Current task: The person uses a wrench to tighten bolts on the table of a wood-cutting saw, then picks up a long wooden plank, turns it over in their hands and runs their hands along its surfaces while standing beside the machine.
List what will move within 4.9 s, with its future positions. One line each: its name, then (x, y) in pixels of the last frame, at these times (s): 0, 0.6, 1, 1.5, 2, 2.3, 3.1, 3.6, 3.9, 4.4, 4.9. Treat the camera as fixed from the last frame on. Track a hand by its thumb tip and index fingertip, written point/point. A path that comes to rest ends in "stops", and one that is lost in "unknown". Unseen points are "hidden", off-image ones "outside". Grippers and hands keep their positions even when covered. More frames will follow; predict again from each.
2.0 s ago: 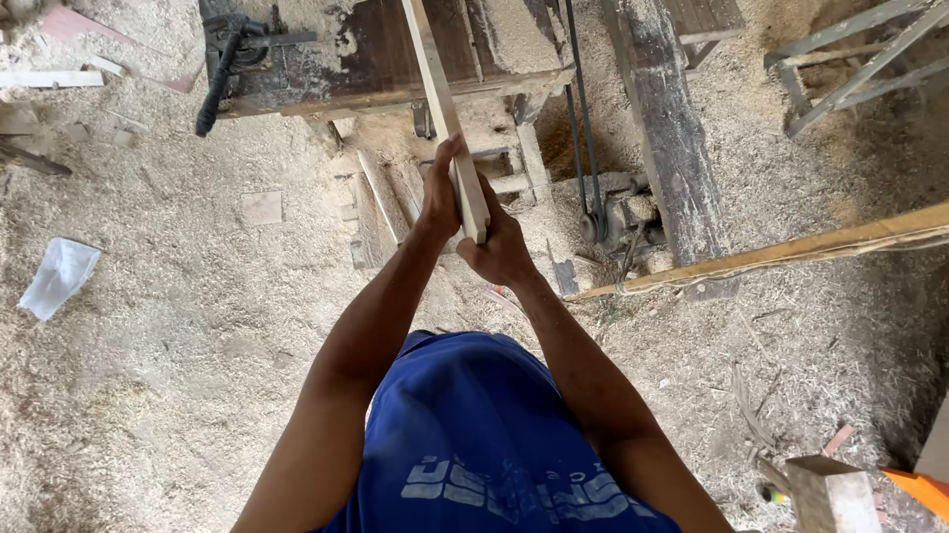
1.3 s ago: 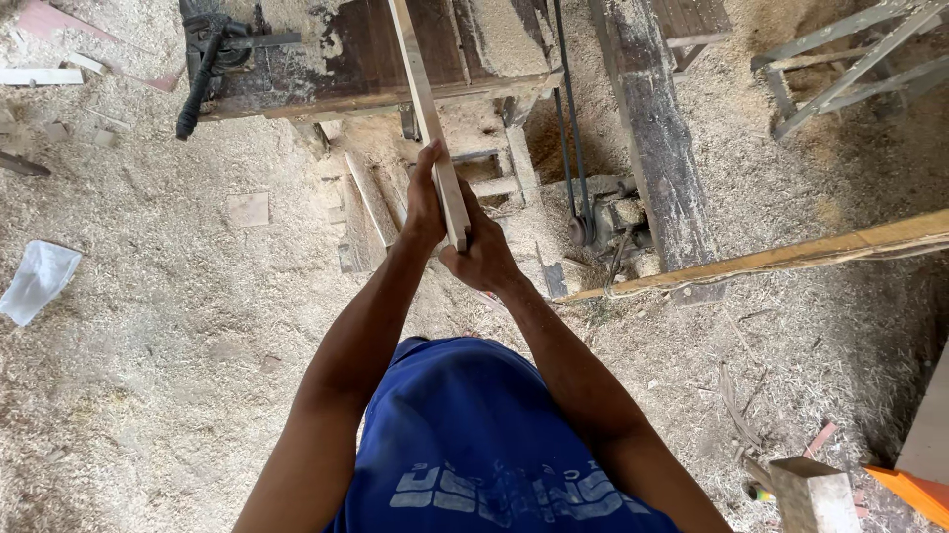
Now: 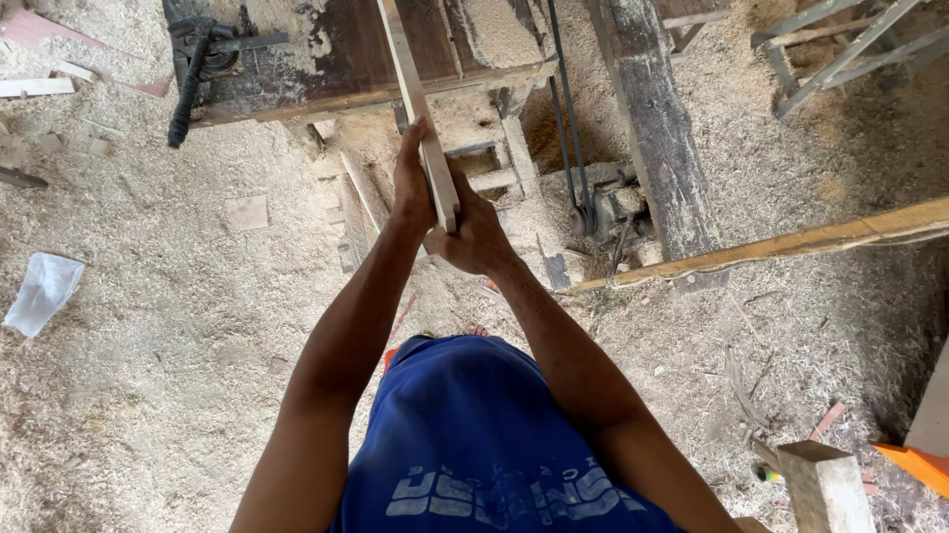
pale wooden plank with a tenon end: (417, 107) (414, 98) (414, 93) (409, 61) outside outside outside (392, 13) (400, 81) (406, 153) (408, 172)
left hand: (421, 125)/(436, 139) (415, 102)/(422, 115) (413, 95)/(419, 106) (403, 59)/(412, 63) outside/(418, 13) outside outside (395, 12)/(425, 36) (415, 110)/(438, 127) (417, 208)/(431, 209) (438, 238)/(430, 249)
right hand: (435, 236)/(449, 150) (434, 214)/(447, 124) (432, 206)/(443, 114) (425, 175)/(440, 82) (410, 120)/(423, 33) (393, 69)/(403, 28) outside (403, 132)/(424, 52) (424, 226)/(438, 139) (440, 234)/(472, 210) (441, 256)/(459, 278)

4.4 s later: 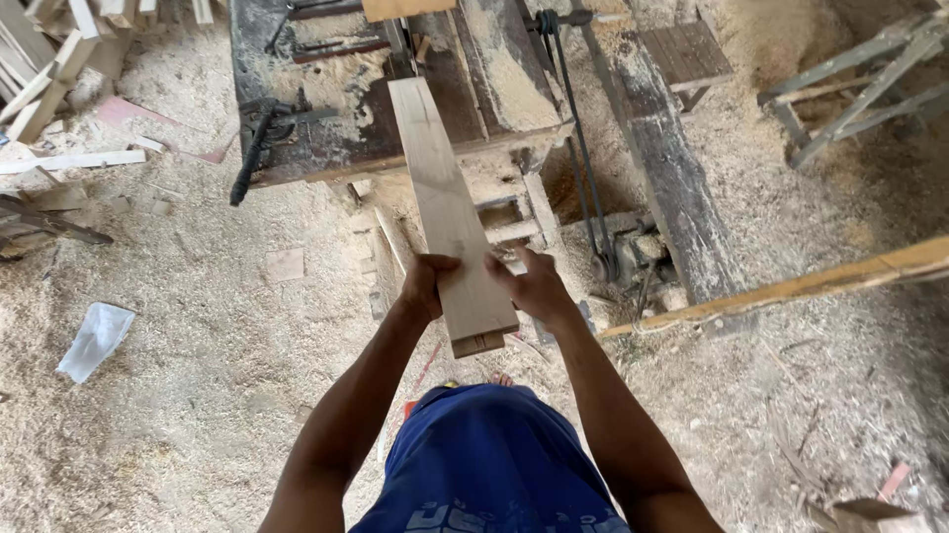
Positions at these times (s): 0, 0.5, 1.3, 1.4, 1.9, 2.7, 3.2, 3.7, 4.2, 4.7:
pale wooden plank with a tenon end: (446, 207) (446, 225) (439, 181) (438, 180) (438, 173) (438, 170) (431, 159) stops
left hand: (455, 256)/(467, 258) (473, 284)/(465, 296) (469, 244)/(453, 258) (469, 243)/(453, 257) (470, 236)/(448, 251) (470, 230)/(450, 245) (465, 219)/(448, 235) (467, 220)/(447, 235) (465, 213)/(447, 229) (466, 213)/(455, 229)
right hand: (478, 279)/(506, 258) (476, 302)/(492, 324) (469, 264)/(490, 292) (469, 261)/(489, 289) (470, 254)/(489, 284) (468, 249)/(491, 273) (462, 237)/(484, 267) stops

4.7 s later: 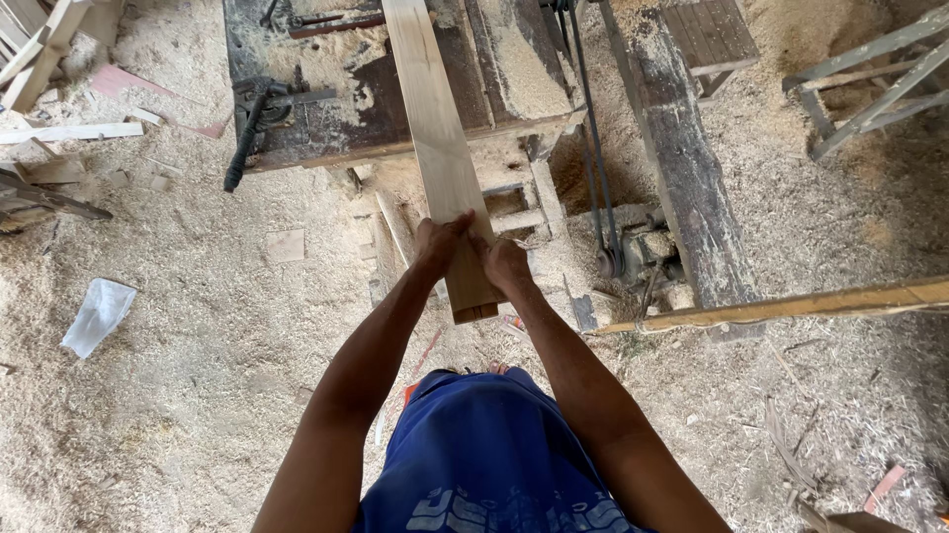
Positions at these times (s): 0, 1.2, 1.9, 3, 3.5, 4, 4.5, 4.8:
pale wooden plank with a tenon end: (440, 148) (484, 362) (371, 427) outside outside outside outside outside
left hand: (472, 212)/(460, 227) (511, 392)/(492, 395) (441, 532)/(423, 525) outside outside outside outside outside
right hand: (467, 231)/(488, 261) (530, 424)/(511, 442) outside/(484, 529) outside outside outside outside outside

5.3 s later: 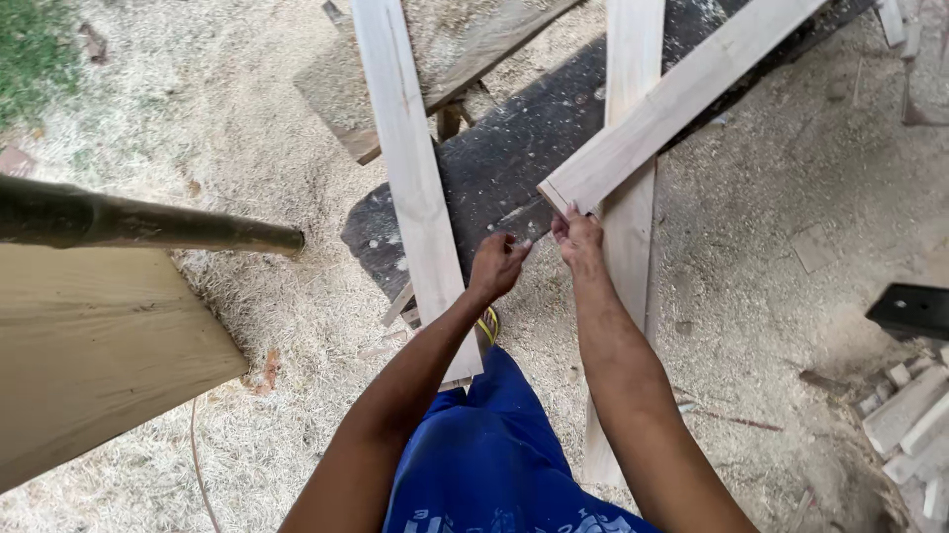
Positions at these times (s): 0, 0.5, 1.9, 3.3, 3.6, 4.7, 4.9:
pale wooden plank with a scored end: (690, 86) (630, 204) outside outside outside outside outside
left hand: (531, 240)/(510, 239) (568, 274)/(537, 266) outside outside outside outside outside
right hand: (573, 181)/(573, 187) (522, 348)/(524, 333) outside outside outside outside outside

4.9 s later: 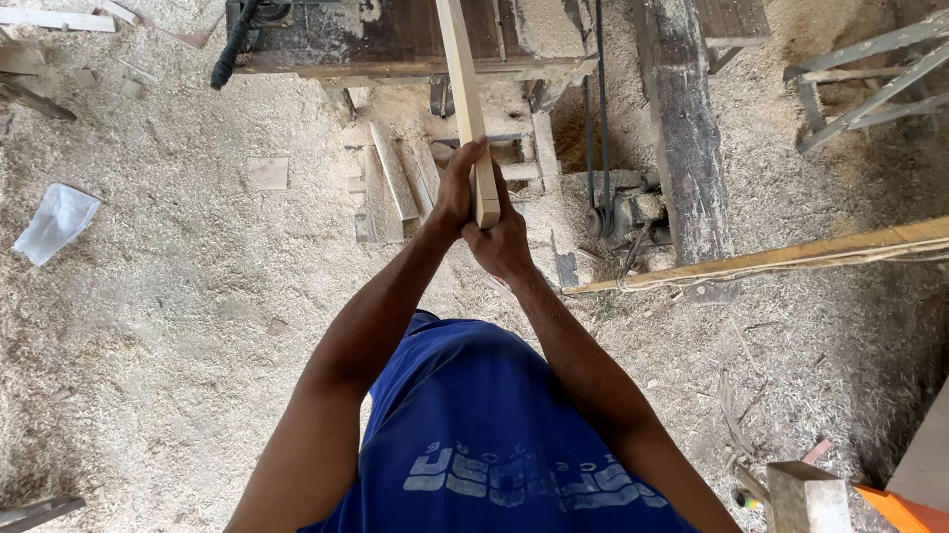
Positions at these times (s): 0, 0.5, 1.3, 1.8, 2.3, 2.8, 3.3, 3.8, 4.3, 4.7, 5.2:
pale wooden plank with a scored end: (467, 98) (470, 97) (469, 96) (469, 95) (471, 90) (473, 72) (472, 24) outside outside outside (468, 25)
left hand: (481, 142)/(491, 158) (480, 144)/(493, 162) (475, 140)/(486, 154) (474, 132)/(489, 152) (476, 114)/(494, 140) (476, 77)/(493, 105) (475, 28)/(494, 57) outside/(495, 19) outside outside (475, 49)/(506, 98)
right hand: (472, 229)/(498, 159) (473, 230)/(499, 159) (470, 226)/(497, 155) (467, 221)/(495, 146) (467, 211)/(495, 129) (470, 180)/(499, 93) (471, 142)/(498, 49) (467, 104)/(497, 13) (461, 12)/outside outside (469, 166)/(499, 84)

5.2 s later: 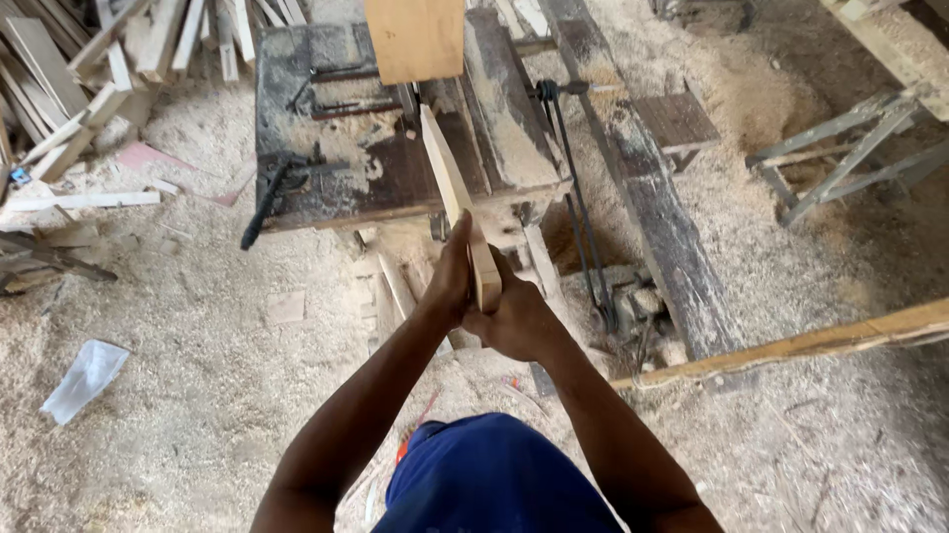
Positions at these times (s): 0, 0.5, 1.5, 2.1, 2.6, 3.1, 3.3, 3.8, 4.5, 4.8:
pale wooden plank with a scored end: (455, 200) (479, 238) (464, 296) (475, 258) (469, 230) (466, 219) stops
left hand: (463, 214)/(494, 243) (481, 288)/(463, 220) (489, 342)/(468, 353) (507, 326)/(475, 331) (501, 291)/(472, 294) (501, 282)/(469, 284) (499, 283)/(466, 283) stops
right hand: (468, 315)/(485, 242) (513, 360)/(526, 287) (510, 379)/(520, 405) (500, 367)/(528, 374) (494, 326)/(523, 339) (493, 321)/(520, 333) (489, 321)/(518, 333) stops

